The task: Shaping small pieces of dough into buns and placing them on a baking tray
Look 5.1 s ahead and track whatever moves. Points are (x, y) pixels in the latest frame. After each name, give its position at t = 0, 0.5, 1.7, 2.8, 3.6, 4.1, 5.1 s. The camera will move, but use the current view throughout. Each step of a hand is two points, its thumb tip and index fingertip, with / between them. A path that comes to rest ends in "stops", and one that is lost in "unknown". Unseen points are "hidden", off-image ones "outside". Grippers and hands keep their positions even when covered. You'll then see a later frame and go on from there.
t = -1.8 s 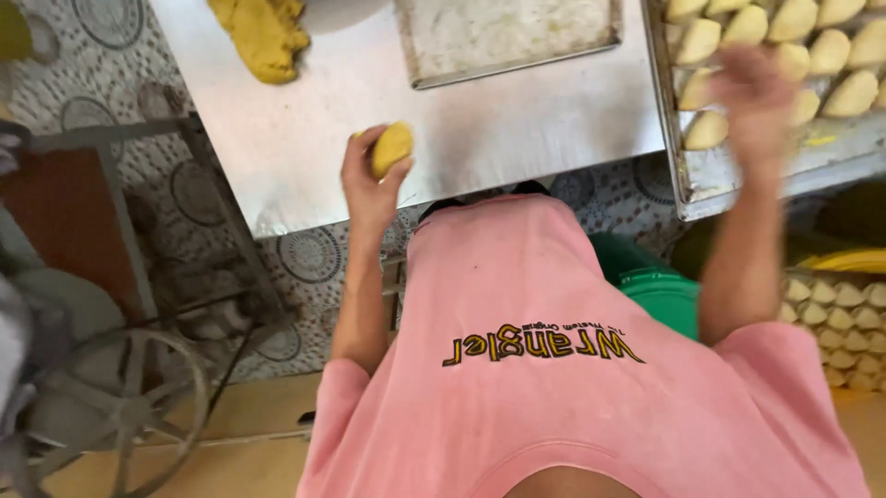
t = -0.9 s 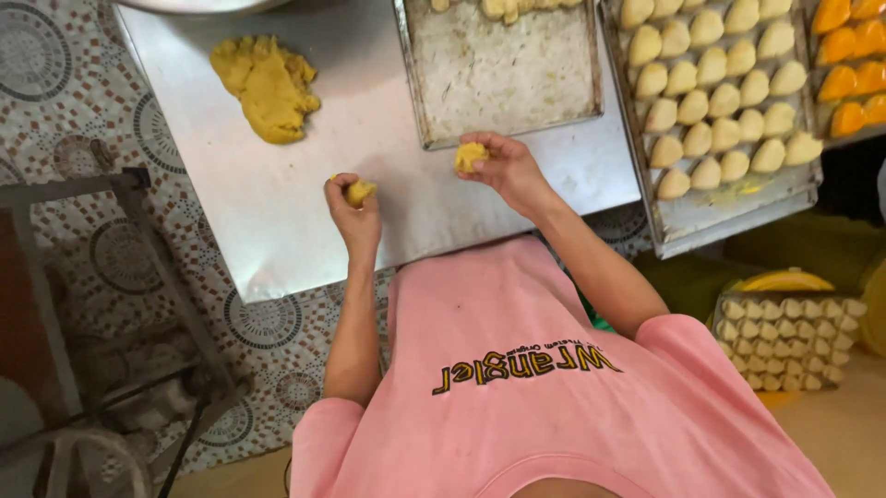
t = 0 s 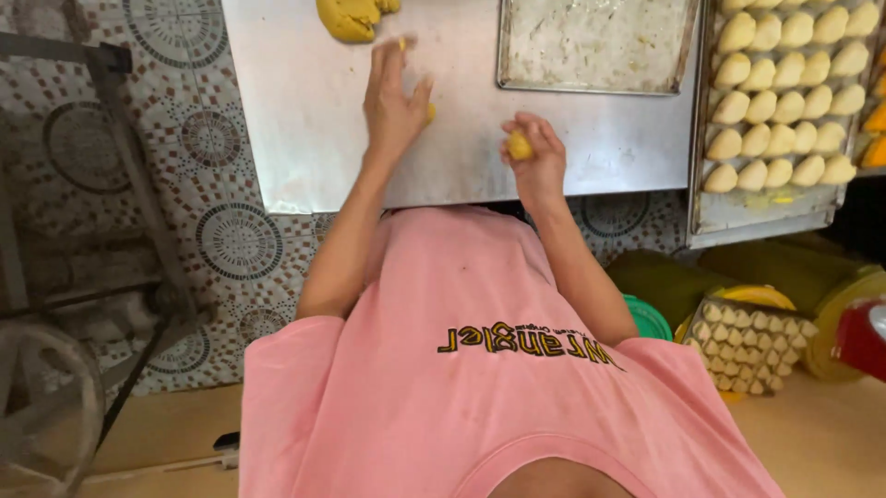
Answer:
yellow filling ball: (519, 145) (551, 212) (497, 138) (582, 78) (721, 137) (679, 121) (612, 159)
yellow filling ball: (429, 112) (444, 110) (495, 137) (451, 49) stops
pale dough piece: hidden hidden hidden hidden hidden outside (550, 104)
left hand: (434, 78)/(406, 39) (438, 132)/(443, 99) (486, 142)/(494, 116) (565, 13)/(606, 3) outside outside (555, 117)/(554, 99)
right hand: (529, 126)/(518, 119) (562, 188)/(550, 186) (470, 135)/(473, 128) (551, 75)/outside (744, 115)/(714, 117) (653, 108)/(662, 100) (572, 143)/(592, 114)

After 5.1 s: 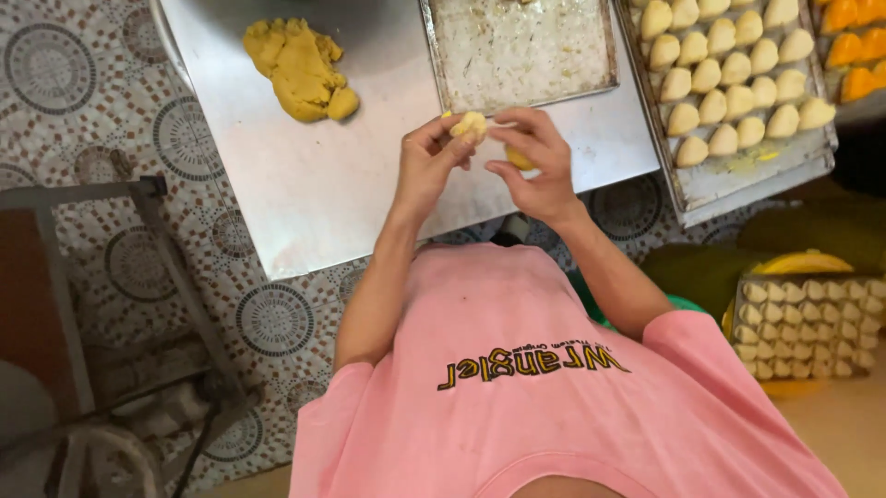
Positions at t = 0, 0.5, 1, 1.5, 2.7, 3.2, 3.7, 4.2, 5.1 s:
yellow filling ball: (521, 156) (588, 136) (538, 161) (547, 170) (552, 183) (532, 160) (491, 173) (497, 195) (491, 156)
pale dough piece: (469, 126) (537, 145) (499, 162) (511, 179) (516, 184) (478, 163) (487, 161) (492, 183) (487, 147)
left hand: (475, 136)/(473, 121) (544, 160)/(532, 142) (485, 159)/(483, 150) (513, 190)/(512, 166) (517, 192)/(513, 187) (471, 159)/(476, 165) (506, 190)/(484, 161) (495, 198)/(484, 164) (482, 168)/(462, 137)
right hand: (482, 153)/(488, 124) (549, 145)/(548, 144) (504, 163)/(511, 144) (513, 181)/(517, 171) (518, 188)/(522, 184) (524, 178)/(527, 142) (497, 178)/(485, 150) (496, 188)/(495, 175) (495, 155)/(495, 132)

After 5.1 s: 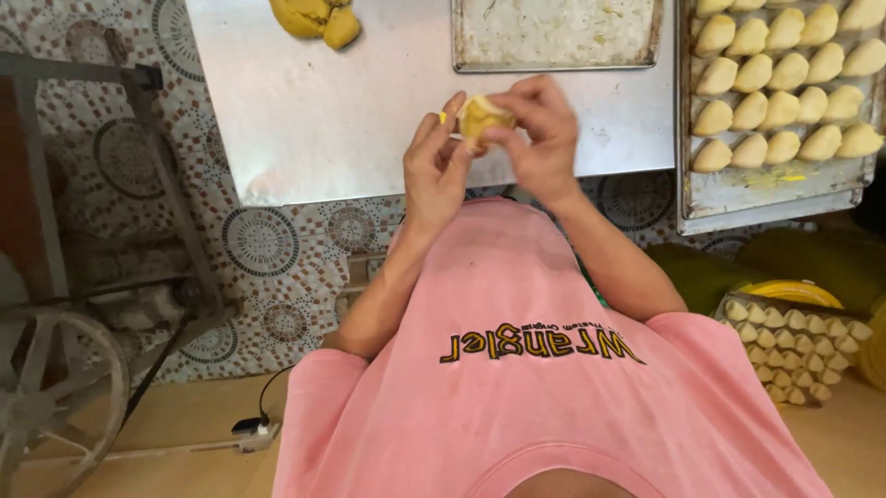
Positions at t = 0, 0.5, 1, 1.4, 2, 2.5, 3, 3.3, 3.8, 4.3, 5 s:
yellow filling ball: (483, 125) (441, 135) hidden hidden hidden hidden hidden hidden hidden hidden hidden
yellow filling ball: (342, 28) (342, 28) (342, 28) (342, 28) hidden hidden hidden hidden hidden (346, 16) (462, 105)
pale dough piece: (480, 113) (439, 126) (405, 138) (422, 130) (422, 104) (419, 106) (419, 118) (425, 107) (438, 126) (450, 144) (707, 190)
left hand: (469, 136)/(456, 96) (414, 103)/(445, 96) (403, 111)/(416, 115) (450, 131)/(428, 77) (438, 124)/(395, 93) (413, 124)/(380, 94) (334, 148)/(332, 127) (415, 132)/(393, 79) (419, 187)/(433, 156) (356, 51)/(335, 9) (451, 126)/(430, 105)
right hand: (488, 124)/(492, 98) (435, 146)/(438, 108) (398, 145)/(402, 124) (420, 143)/(429, 132) (438, 146)/(428, 81) (426, 134)/(414, 83) (358, 93)/(376, 49) (424, 81)/(414, 70) (368, 74)/(380, 17) (453, 151)/(459, 136) (702, 181)/(725, 167)

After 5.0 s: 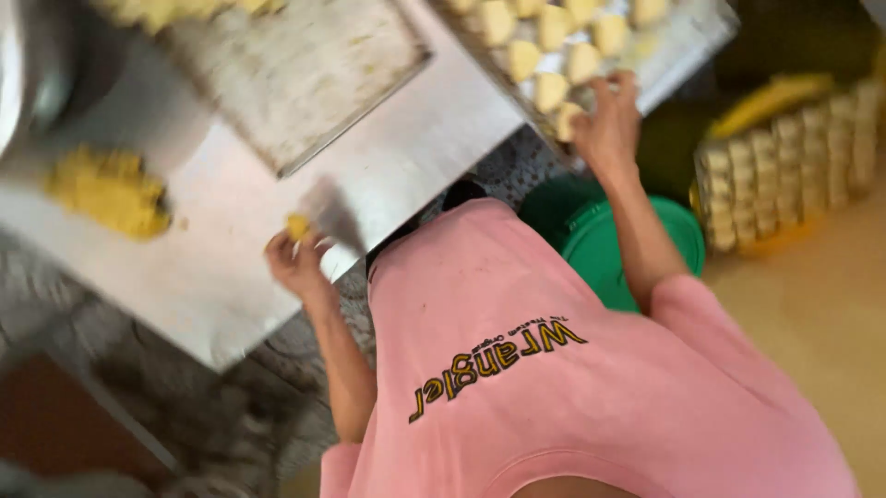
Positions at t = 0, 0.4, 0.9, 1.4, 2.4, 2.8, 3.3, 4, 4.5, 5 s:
yellow filling ball: (298, 225) (309, 238) (295, 248) (404, 108) (415, 173) (279, 195) (258, 269) (344, 212) (328, 257) (330, 259)
pale dough piece: hidden hidden hidden hidden hidden (257, 185) (244, 268) (329, 233) (308, 260) (311, 258)
small yellow filling scrap: hidden hidden (292, 258) (167, 169) (161, 182) stops
left hand: (311, 234)/(280, 236) (328, 241)/(305, 229) (299, 256)/(285, 246) (234, 140)/(195, 121) (217, 13)/outside (262, 191)/(244, 175) (239, 270)/(240, 251) (339, 238)/(316, 225) (312, 263)/(308, 255) (323, 270)/(299, 255)
right hand: (560, 119)/(572, 93) (320, 250)/(303, 220) (307, 241)/(301, 229) (398, 117)/(404, 103) (421, 166)/(423, 163) (264, 212)/(245, 171) (246, 282)/(234, 257) (324, 231)/(328, 220) (303, 270)/(308, 249) (314, 258)/(317, 250)

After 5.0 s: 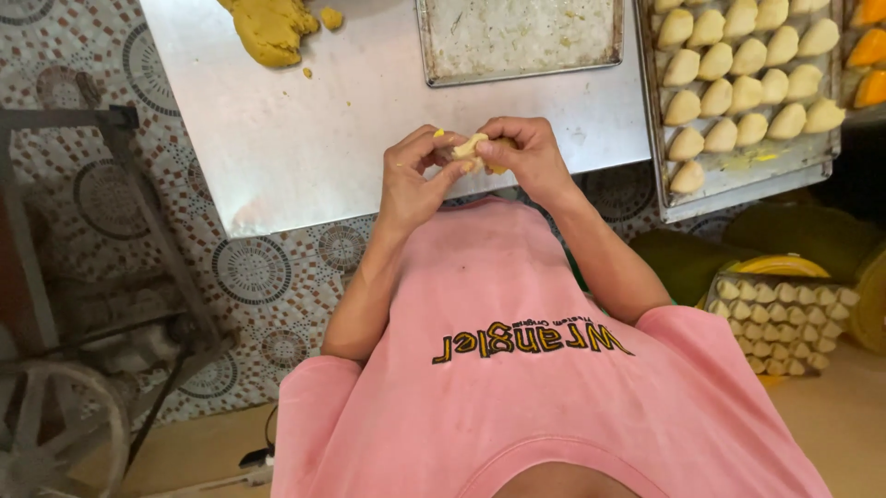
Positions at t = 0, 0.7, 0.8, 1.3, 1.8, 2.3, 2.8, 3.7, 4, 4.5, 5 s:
yellow filling ball: (498, 155) (511, 150) (530, 147) (512, 136) (500, 142) (489, 148) (480, 153) (464, 142) (472, 121) (448, 91) hidden
pale dough piece: (469, 149) (462, 143) (465, 153) (470, 137) (462, 175) (448, 143) (447, 152) (461, 124) (471, 113) (449, 93) (459, 94)
left hand: (473, 166)/(463, 138) (462, 146)/(461, 146) (468, 151)/(464, 147) (475, 160)/(461, 128) (469, 189)/(462, 156) (432, 139)/(440, 136) (442, 147)/(439, 147) (454, 132)/(444, 120) (459, 115)/(449, 94) (445, 120)/(404, 33) (452, 87)/(460, 72)
right hand: (474, 150)/(474, 147) (471, 159)/(480, 152) (481, 156)/(495, 122) (474, 149)/(479, 127) (462, 170)/(466, 167) (455, 152)/(459, 147) (446, 162)/(453, 143) (459, 134)/(465, 111) (471, 116)/(480, 85) (467, 93)/(469, 70) (463, 126)/(467, 98)

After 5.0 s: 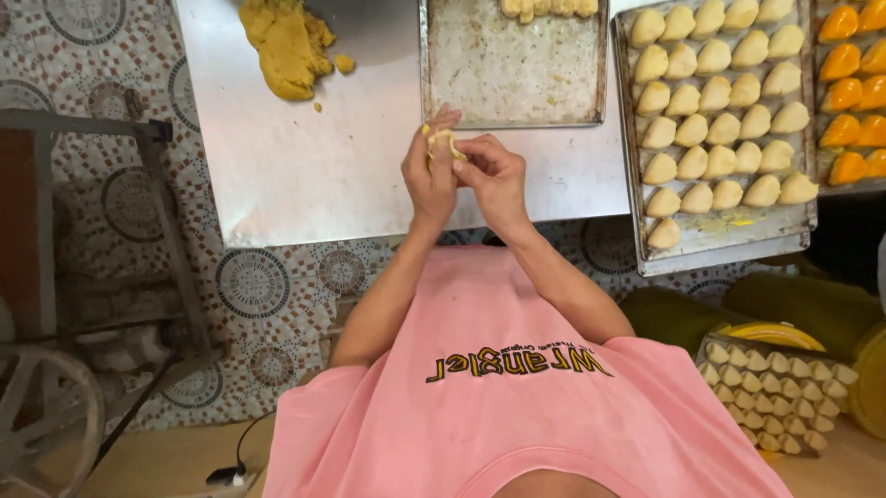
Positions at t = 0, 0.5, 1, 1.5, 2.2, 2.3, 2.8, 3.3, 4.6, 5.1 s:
pale dough piece: (444, 144) (352, 169) (307, 183) (387, 161) (369, 166) (366, 167) (354, 170) (348, 177) (700, 215) (634, 199)
left hand: (438, 137)/(447, 125) (356, 152)/(383, 157) (407, 205)/(361, 134) (442, 178)/(377, 147) (334, 215)/(289, 188) (315, 221)/(278, 195) (401, 206)/(382, 164) (356, 234)/(356, 212) (377, 168)/(373, 149) (336, 50)/(267, 48)
right hand: (446, 171)/(451, 148) (365, 192)/(361, 167) (378, 190)/(384, 176) (449, 189)/(443, 149) (340, 172)/(355, 129) (334, 172)/(355, 132) (411, 178)/(399, 165) (357, 147)/(375, 108) (694, 207)/(711, 195) (446, 239)/(453, 221)

